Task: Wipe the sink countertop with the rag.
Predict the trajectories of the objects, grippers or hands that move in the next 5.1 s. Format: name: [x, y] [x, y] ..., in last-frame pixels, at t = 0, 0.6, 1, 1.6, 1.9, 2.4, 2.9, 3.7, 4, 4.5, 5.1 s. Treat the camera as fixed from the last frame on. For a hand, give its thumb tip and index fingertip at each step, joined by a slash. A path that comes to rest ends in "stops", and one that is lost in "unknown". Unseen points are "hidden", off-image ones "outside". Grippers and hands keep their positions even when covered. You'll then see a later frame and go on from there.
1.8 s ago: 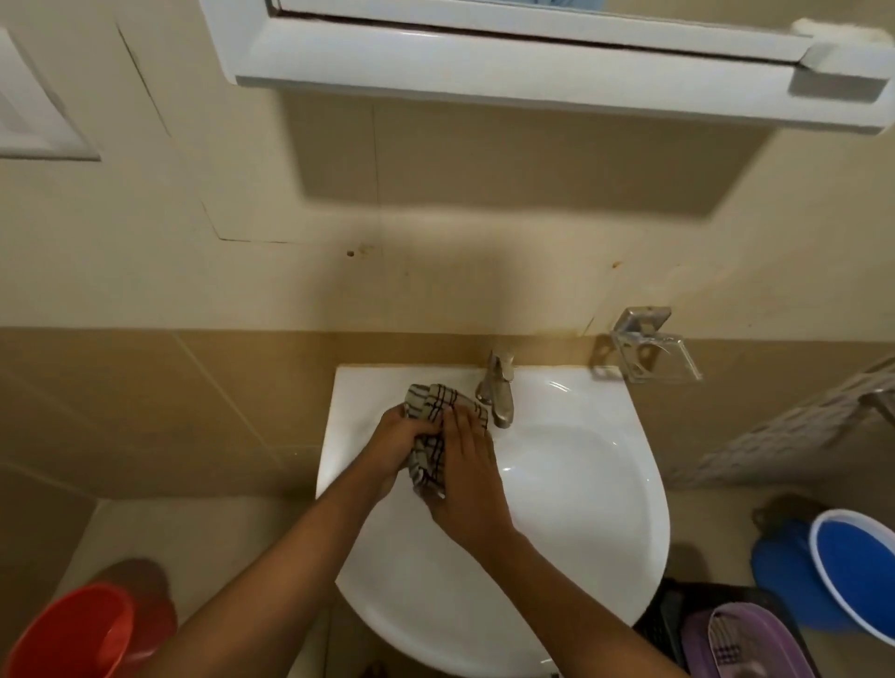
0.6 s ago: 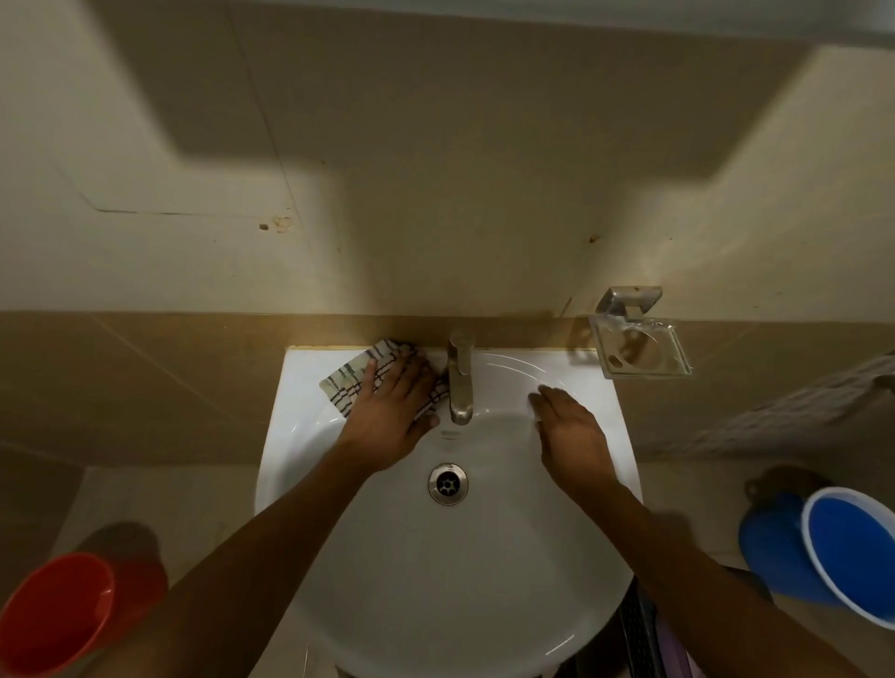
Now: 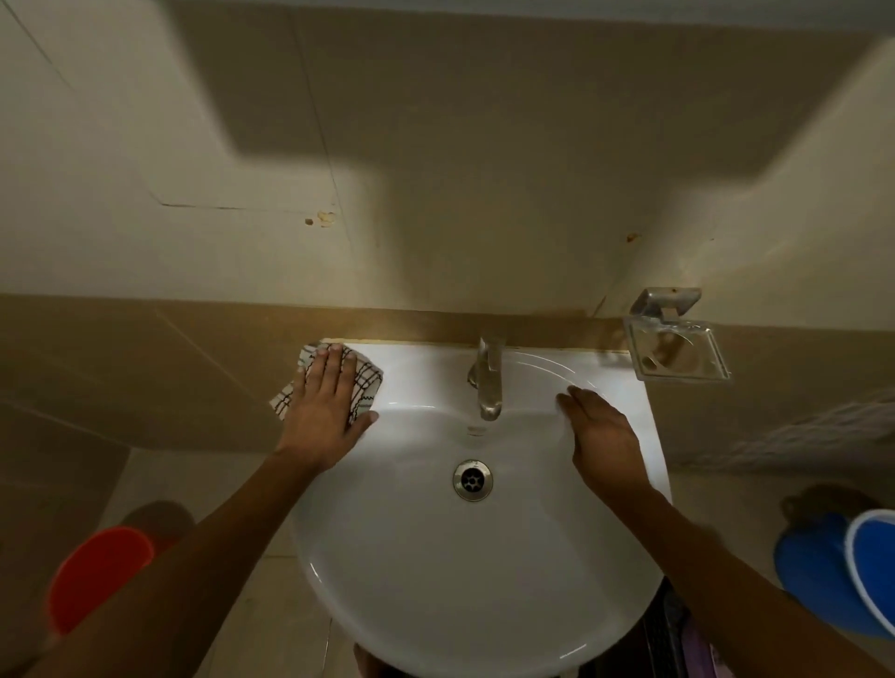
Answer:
cream rag with black plaid lines: [329, 380] [417, 382] [414, 386] [511, 412] [524, 388] [532, 386] [548, 388] [625, 426] [609, 432] [548, 443] [402, 439]
left hand: [373, 409]/[345, 361] [469, 432]/[461, 369] [459, 420]/[454, 373] [540, 445]/[540, 397] [554, 406]/[535, 360] [565, 396]/[530, 355] [581, 425]/[570, 383] [670, 473]/[666, 432] [605, 472]/[658, 436] [519, 450]/[568, 458] [396, 459]/[433, 446]
right hand: [591, 450]/[567, 405] [612, 444]/[594, 408] [610, 431]/[608, 398] [616, 432]/[615, 396] [615, 432]/[619, 401] [616, 431]/[619, 398] [656, 467]/[656, 442] [676, 496]/[665, 485] [671, 502]/[655, 479] [678, 501]/[657, 469] [674, 507]/[664, 500]

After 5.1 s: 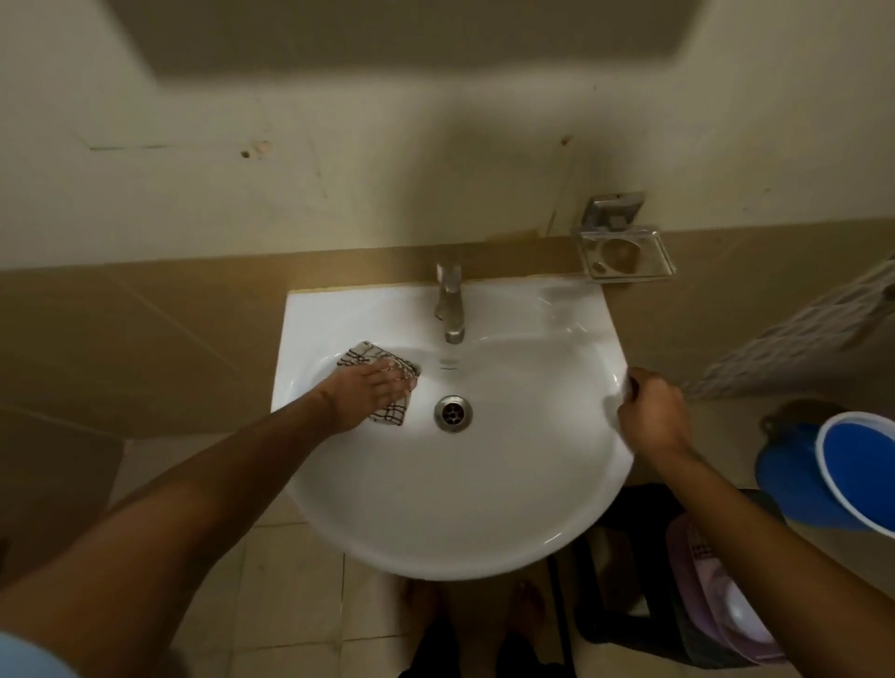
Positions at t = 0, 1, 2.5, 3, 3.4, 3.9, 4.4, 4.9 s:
cream rag with black plaid lines: [379, 380] [402, 464] [599, 406] [569, 508] [477, 547] [362, 523] [307, 458] [311, 358]
left hand: [375, 399]/[410, 384] [448, 471]/[429, 435] [644, 406]/[610, 359] [591, 539]/[610, 475] [465, 564]/[517, 524] [366, 576]/[389, 519] [320, 510]/[335, 462] [320, 395]/[318, 338]
right hand: [638, 406]/[627, 401] [637, 414]/[630, 396] [648, 400]/[625, 381] [642, 421]/[629, 395] [571, 466]/[576, 434] [503, 512]/[505, 500] stops

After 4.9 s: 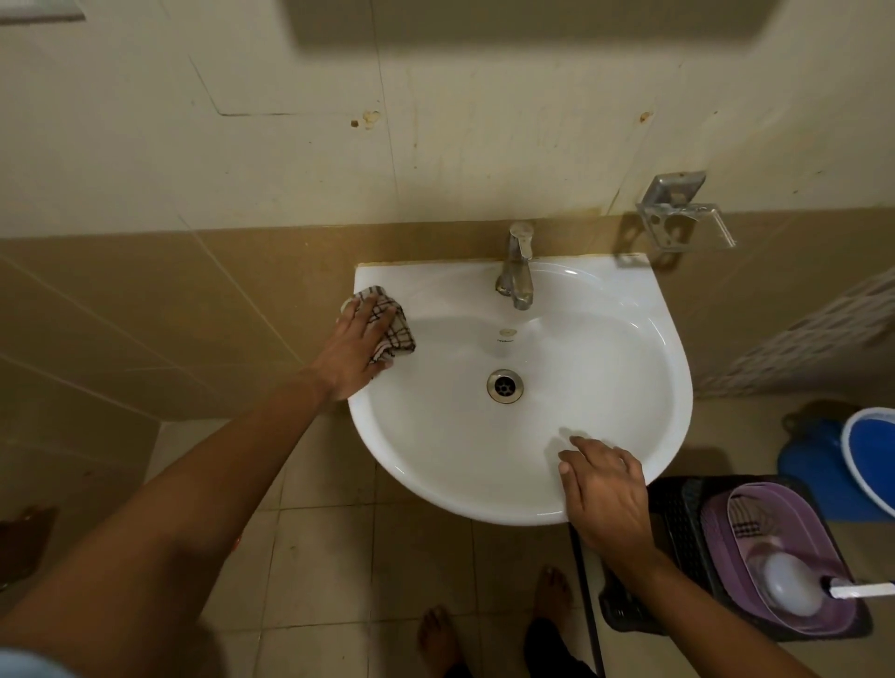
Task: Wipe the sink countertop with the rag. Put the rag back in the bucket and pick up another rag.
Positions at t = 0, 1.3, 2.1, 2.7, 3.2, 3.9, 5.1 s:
cream rag with black plaid lines: [380, 324] [533, 479] outside outside outside [845, 582] [852, 560]
purple and beige gingham rag: [750, 514] [750, 514] [750, 514] [750, 514] [750, 514] [766, 518] [788, 496]
left hand: [388, 359]/[387, 307] [492, 394]/[521, 392] outside outside outside [765, 522]/[754, 515] [778, 488]/[790, 490]
right hand: [572, 464]/[567, 463] [531, 419]/[534, 400] outside/[894, 469] outside outside [839, 573]/[840, 573] [845, 561]/[844, 555]

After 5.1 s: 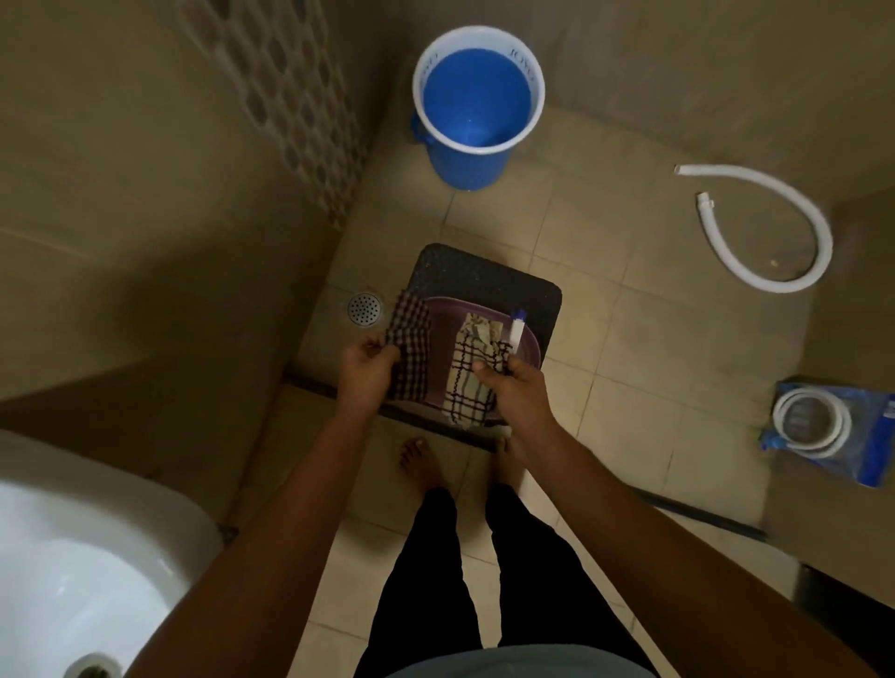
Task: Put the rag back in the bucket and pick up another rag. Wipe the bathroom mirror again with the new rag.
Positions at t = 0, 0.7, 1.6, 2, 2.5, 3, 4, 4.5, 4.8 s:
cream rag with black plaid lines: [475, 369] [431, 349] hidden hidden hidden outside hidden hidden hidden
purple and beige gingham rag: [408, 345] [376, 355] [412, 349] [431, 365] [276, 452] outside hidden hidden hidden
left hand: [394, 356]/[397, 355] [361, 358]/[380, 344] [398, 351]/[412, 341] [422, 379]/[416, 355] [312, 525]/[252, 494] unknown
right hand: [476, 367]/[475, 352] [443, 348]/[437, 343] [424, 314]/[406, 334] [451, 345]/[421, 348] [251, 491]/[233, 473] unknown

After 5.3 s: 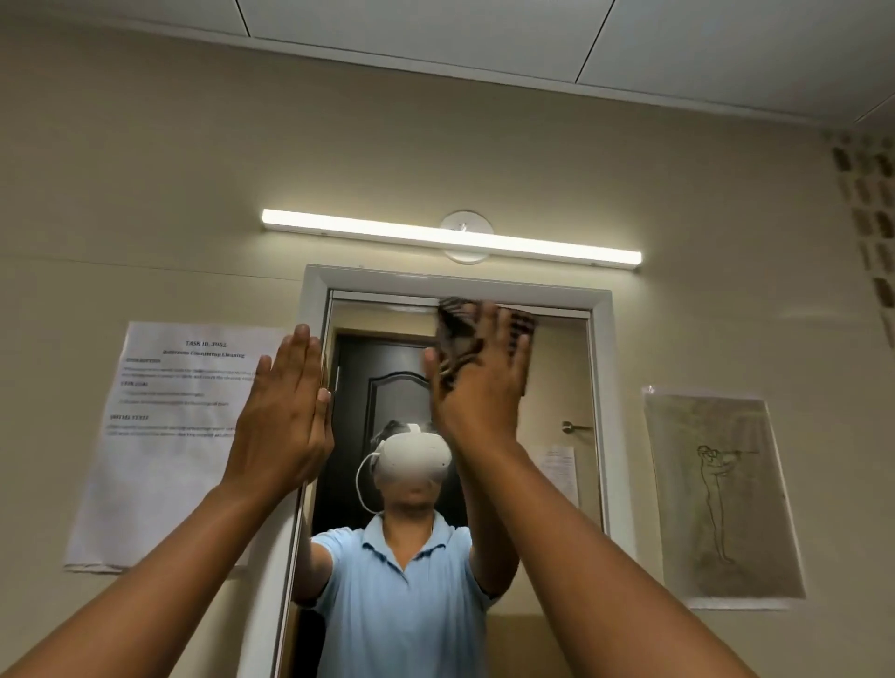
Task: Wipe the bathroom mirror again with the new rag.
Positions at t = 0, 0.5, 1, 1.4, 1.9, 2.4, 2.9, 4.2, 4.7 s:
purple and beige gingham rag: [482, 340] [488, 350] [497, 329] [339, 324] [437, 359] [560, 378] [576, 461] [436, 475] [562, 434]
left hand: [321, 394]/[313, 337] [317, 397]/[311, 342] [316, 399]/[311, 341] [305, 411]/[312, 388] [308, 429]/[303, 359] [300, 431]/[301, 361] [298, 453]/[299, 377] [270, 529]/[290, 454] [281, 529]/[292, 455]
right hand: [431, 347]/[480, 299] [458, 375]/[482, 310] [446, 337]/[497, 294] [303, 357]/[333, 292] [420, 396]/[430, 330] [534, 399]/[556, 345] [538, 490]/[568, 425] [422, 521]/[428, 443] [528, 463]/[556, 403]

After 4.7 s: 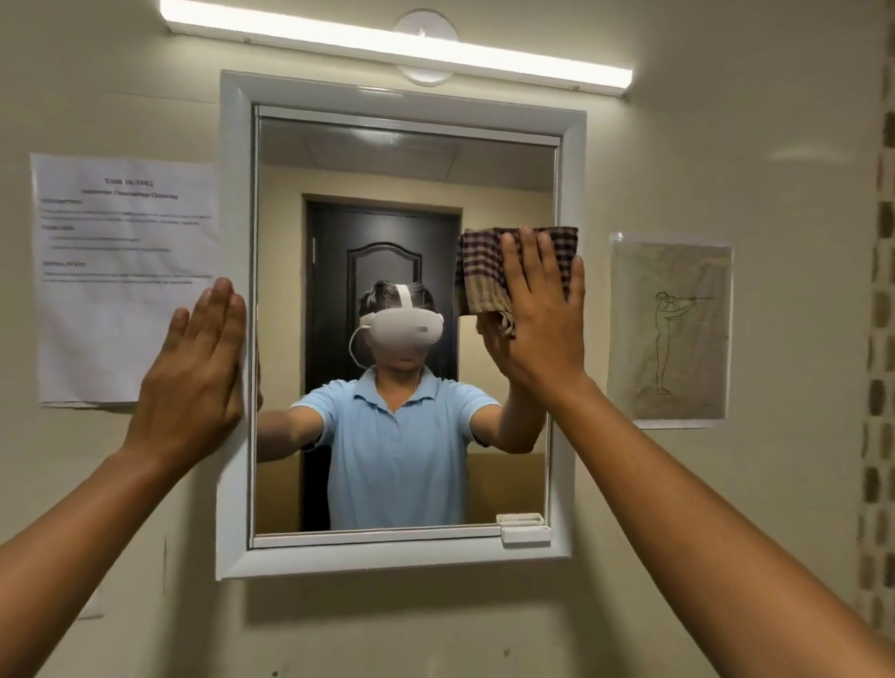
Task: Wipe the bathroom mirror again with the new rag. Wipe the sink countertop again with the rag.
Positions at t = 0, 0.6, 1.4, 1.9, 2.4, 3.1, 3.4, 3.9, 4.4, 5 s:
purple and beige gingham rag: [517, 273] [388, 426] [263, 430] [462, 401] [481, 467] [298, 567] [388, 570] [506, 599] [546, 626] outside
left hand: [236, 361]/[236, 293] [228, 366]/[232, 300] [233, 422]/[213, 357] [226, 440]/[225, 369] [233, 472]/[227, 407] [224, 570]/[227, 496] [241, 582]/[246, 501] [251, 567]/[246, 500] [261, 582]/[250, 514] outside
right hand: [482, 302]/[514, 242] [372, 463]/[378, 383] [246, 468]/[248, 392] [456, 441]/[453, 371] [456, 499]/[476, 426] [321, 580]/[277, 544] [410, 578]/[374, 540] [519, 611]/[481, 570] outside/[552, 587] outside

